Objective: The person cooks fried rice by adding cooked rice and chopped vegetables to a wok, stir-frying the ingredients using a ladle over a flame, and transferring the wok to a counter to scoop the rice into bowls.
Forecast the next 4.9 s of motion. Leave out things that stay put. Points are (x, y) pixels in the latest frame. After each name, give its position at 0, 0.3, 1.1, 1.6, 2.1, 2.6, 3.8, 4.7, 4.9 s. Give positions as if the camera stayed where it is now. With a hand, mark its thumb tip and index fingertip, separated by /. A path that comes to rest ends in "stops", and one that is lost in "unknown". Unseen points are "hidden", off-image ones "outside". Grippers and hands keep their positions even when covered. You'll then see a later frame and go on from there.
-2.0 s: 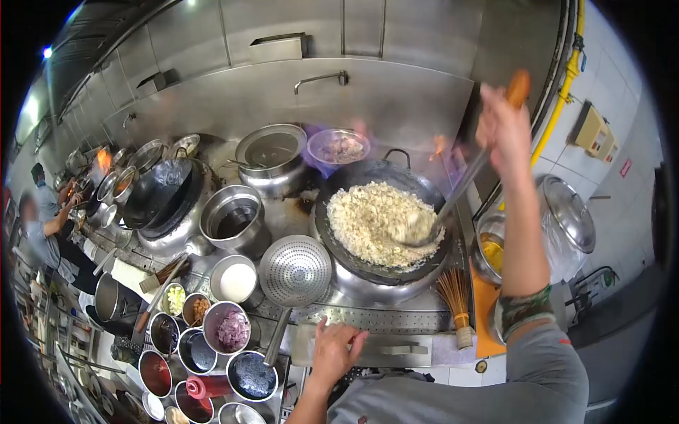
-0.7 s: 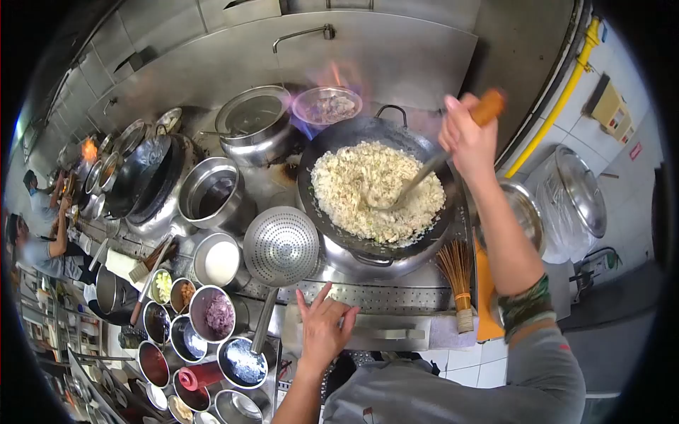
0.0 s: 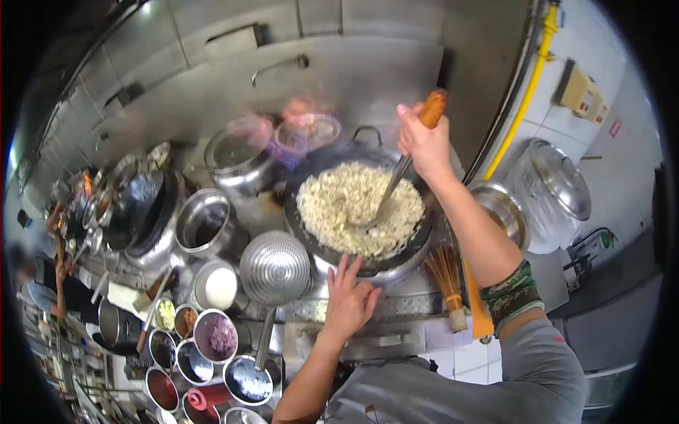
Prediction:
black two-handled wok with fried rice: (361, 207) (361, 207) (366, 231) (358, 204) (360, 206) (368, 216) (366, 225) (360, 205) (362, 208)
long metal ladle with wooden handle: (397, 177) (435, 164) (434, 178) (443, 159) (431, 167) (425, 188) (429, 177) (393, 139) (374, 161)
left hand: (376, 292)/(368, 291) (375, 296)/(367, 295) (394, 293)/(388, 291) (375, 277)/(368, 277) (373, 284)/(365, 274) (373, 311)/(366, 309) (383, 298)/(374, 294) (370, 286)/(361, 274) (372, 286)/(365, 277)
right hand: (404, 107)/(415, 116) (462, 78)/(471, 99) (430, 67)/(445, 82) (470, 59)/(481, 76) (431, 80)/(444, 90) (439, 104)/(450, 120) (431, 75)/(442, 86) (391, 60)/(408, 69) (376, 77)/(386, 84)

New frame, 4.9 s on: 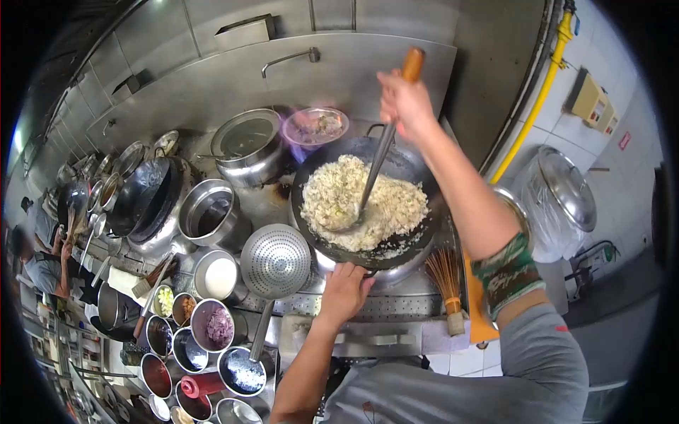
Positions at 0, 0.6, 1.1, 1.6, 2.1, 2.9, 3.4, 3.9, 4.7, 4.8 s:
black two-handled wok with fried rice: (366, 205) (365, 216) (370, 204) (371, 228) (362, 207) (368, 204) (368, 221) (366, 203) (363, 226) (362, 221)
long metal ladle with wooden handle: (380, 157) (426, 191) (412, 152) (460, 189) (451, 182) (372, 166) (433, 192) (398, 164) (449, 208) (433, 249)
left hand: (372, 284)/(366, 274) (373, 298)/(366, 295) (374, 281)/(369, 272) (385, 295)/(377, 290) (370, 280)/(363, 273) (371, 280)/(365, 274) (377, 314)/(369, 310) (374, 277)/(366, 273) (371, 317)/(364, 314) (375, 311)/(368, 309)
right hand: (386, 73)/(396, 80) (458, 105)/(470, 121) (424, 80)/(435, 90) (483, 83)/(496, 98) (482, 94)/(489, 113) (358, 88)/(373, 95) (469, 119)/(478, 134) (409, 104)/(425, 117) (485, 147)/(490, 164) (471, 238)/(474, 243)

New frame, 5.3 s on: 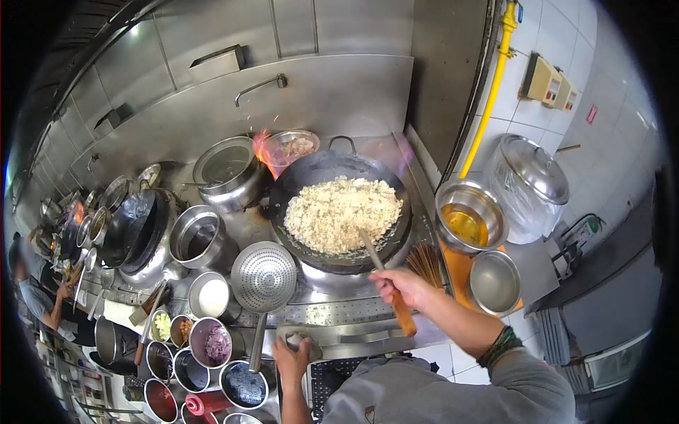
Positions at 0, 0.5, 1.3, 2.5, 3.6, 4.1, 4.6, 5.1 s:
black two-handled wok with fried rice: (339, 211) (339, 211) (350, 230) (340, 220) (341, 207) (350, 229) (339, 214) (340, 210)
long metal ladle with wooden handle: (377, 262) (398, 224) (428, 259) (421, 228) (399, 223) (428, 263) (413, 210) (414, 221)
folded grey cloth: (295, 343) (307, 323) (350, 298) (345, 293) (337, 275) (354, 295) (338, 278) (341, 276)
left hand: (306, 340)/(280, 334) (294, 313)/(302, 308) (353, 288)/(355, 286) (350, 281)/(355, 277) (343, 265)/(346, 266) (357, 286)/(358, 285) (342, 271)/(346, 269) (347, 271)/(351, 269)
right hand: (384, 269)/(379, 275) (414, 259)/(416, 250) (474, 278)/(457, 260) (461, 252)/(449, 232) (417, 246)/(412, 236) (481, 286)/(461, 265) (444, 253)/(432, 232) (455, 248)/(442, 223)

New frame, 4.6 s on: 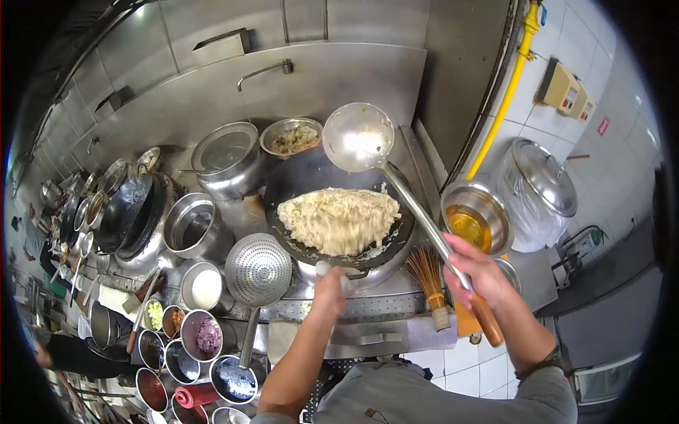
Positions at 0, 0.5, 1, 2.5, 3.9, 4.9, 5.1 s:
black two-handled wok with fried rice: (339, 211) (342, 206) (336, 243) (329, 251) (334, 403) (357, 422) (360, 420)
long metal ladle with wooden handle: (419, 214) (419, 223) (414, 261) (406, 300) (295, 331) outside outside
folded grey cloth: (335, 278) (338, 276) (342, 342) (326, 338) (402, 348) (387, 333) (392, 337)
left hand: (340, 270)/(344, 268) (345, 271)/(350, 268) (346, 336)/(351, 330) (335, 331)/(341, 325) (392, 345)/(380, 351) (392, 344)/(386, 349) (394, 341)/(387, 346)
right hand: (449, 263)/(437, 239) (460, 255)/(448, 229) (459, 304)/(449, 278) (422, 317)/(412, 315) (298, 293)/(304, 305) (230, 422)/outside (262, 399)/(259, 411)

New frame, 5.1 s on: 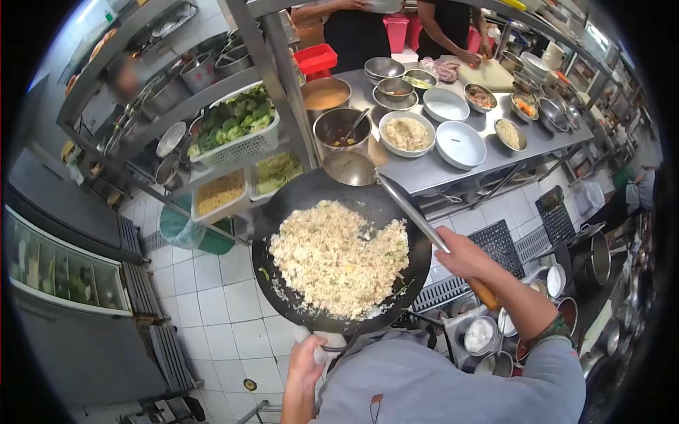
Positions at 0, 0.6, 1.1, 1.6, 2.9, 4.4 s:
black two-handled wok with fried rice: (342, 251) (334, 252) (361, 241) (378, 227) (418, 219) (383, 223)
long metal ladle with wooden handle: (414, 215) (394, 300) (425, 280) (493, 187) (560, 226) (479, 145)
folded grey cloth: (320, 344) (312, 333) (346, 324) (361, 322) (367, 330) (372, 316)
left hand: (319, 341)/(325, 335) (316, 330)/(322, 319) (352, 318)/(359, 310) (363, 314)/(368, 305) (370, 332)/(381, 320) (375, 308)/(382, 303)
right hand: (440, 252)/(439, 236) (415, 341)/(410, 335) (437, 306)/(435, 302) (502, 214)/(500, 210) (549, 313)/(551, 294) (486, 162)/(486, 163)

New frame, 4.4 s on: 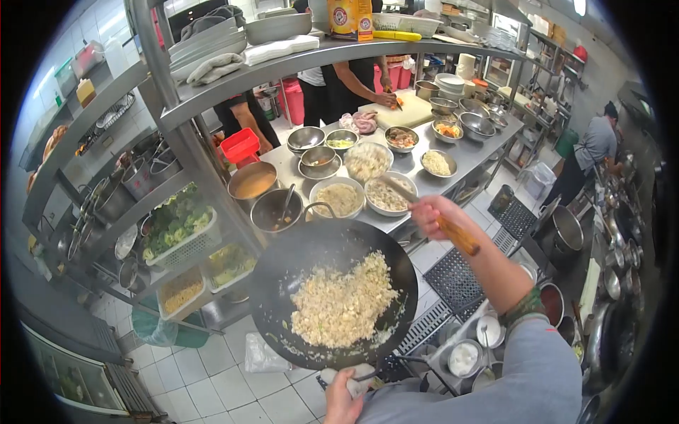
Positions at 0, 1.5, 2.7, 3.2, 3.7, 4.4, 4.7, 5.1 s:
black two-handled wok with fried rice: (333, 295) (346, 295) (337, 292) (335, 290) (321, 324) (228, 395) (248, 398) (295, 365)
long metal ladle with wooden handle: (405, 194) (414, 349) (406, 187) (397, 168) (410, 180) (301, 342) (310, 412) (362, 376)
folded grey cloth: (350, 379) (343, 386) (355, 379) (347, 378) (327, 415) outside outside outside
left hand: (350, 372)/(355, 365) (348, 386)/(352, 371) (349, 372)/(354, 365) (346, 379)/(352, 374) outside/(329, 418) outside outside outside/(320, 417)
right hand: (416, 207)/(416, 209) (430, 376)/(431, 374) (412, 203)/(418, 206) (406, 192)/(409, 186) (438, 232)/(439, 220) (362, 383)/(358, 374) outside/(343, 421) (389, 393)/(388, 389)

